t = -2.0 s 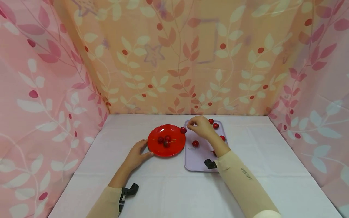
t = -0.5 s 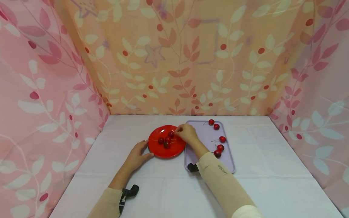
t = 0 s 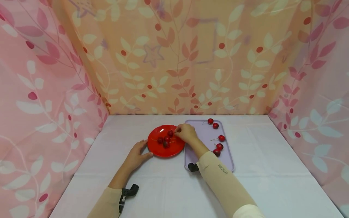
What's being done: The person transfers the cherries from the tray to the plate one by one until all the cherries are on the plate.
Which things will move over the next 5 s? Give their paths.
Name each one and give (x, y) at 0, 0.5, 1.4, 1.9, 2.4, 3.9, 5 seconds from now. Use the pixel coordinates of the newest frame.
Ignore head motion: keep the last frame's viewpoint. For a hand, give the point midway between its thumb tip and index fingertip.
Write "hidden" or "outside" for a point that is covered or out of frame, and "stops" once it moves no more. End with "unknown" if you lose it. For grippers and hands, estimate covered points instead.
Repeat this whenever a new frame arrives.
red cherry with stem: (221, 138) (221, 138) (221, 138) hidden hidden hidden (204, 135)
right hand: (174, 134) (175, 132) (183, 130) (195, 131) (206, 134) (211, 141) (206, 129)

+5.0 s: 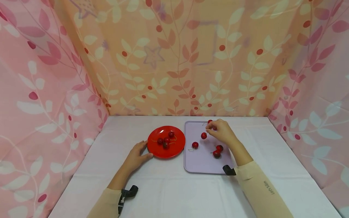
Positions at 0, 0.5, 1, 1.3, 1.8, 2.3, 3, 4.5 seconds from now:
red cherry with stem: (204, 136) (193, 135) (179, 137) (173, 139) (166, 141) (159, 145) stops
right hand: (206, 130) (197, 130) (186, 133) (180, 136) (170, 141) (165, 145) (166, 148) (188, 148)

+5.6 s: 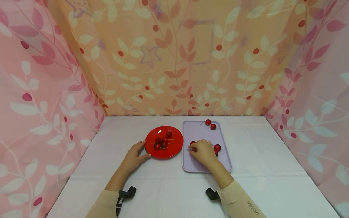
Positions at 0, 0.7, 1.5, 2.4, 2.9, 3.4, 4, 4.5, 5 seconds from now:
red cherry with stem: (193, 144) (191, 143) (192, 144) (186, 135) (177, 128) (167, 126) (162, 130) (161, 135) (160, 136)
right hand: (189, 151) (196, 147) (198, 144) (193, 135) (182, 126) (172, 123) (166, 126) (164, 129) (163, 131)

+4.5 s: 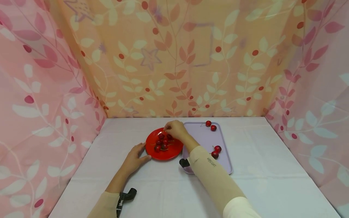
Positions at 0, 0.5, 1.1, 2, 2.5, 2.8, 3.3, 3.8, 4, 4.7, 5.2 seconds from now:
right hand: (164, 131) (163, 133) (166, 130) (178, 130) (186, 133) (192, 136) (204, 138) (211, 142) (213, 144) (213, 148) (213, 150)

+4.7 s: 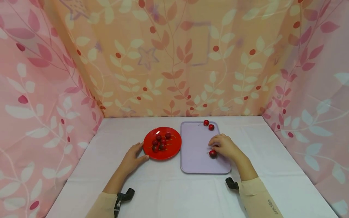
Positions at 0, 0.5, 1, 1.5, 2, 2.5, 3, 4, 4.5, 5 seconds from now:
dark red cherry with stem: (213, 154) (211, 155) (204, 151) (202, 149) (201, 146) (195, 143) (185, 141) (169, 146) (168, 148) (171, 148)
right hand: (211, 147) (210, 150) (209, 148) (208, 146) (206, 144) (201, 140) (190, 138) (173, 142) stops

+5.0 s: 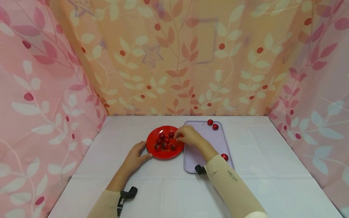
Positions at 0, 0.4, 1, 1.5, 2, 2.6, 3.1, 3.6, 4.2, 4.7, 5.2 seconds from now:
red cherry with stem: (224, 157) (224, 157) hidden hidden hidden hidden hidden hidden hidden (216, 151) (212, 147)
right hand: (175, 140) (176, 138) (184, 140) (194, 144) (203, 149) (211, 154) (213, 157) (214, 158) (215, 155) (216, 149) (217, 144)

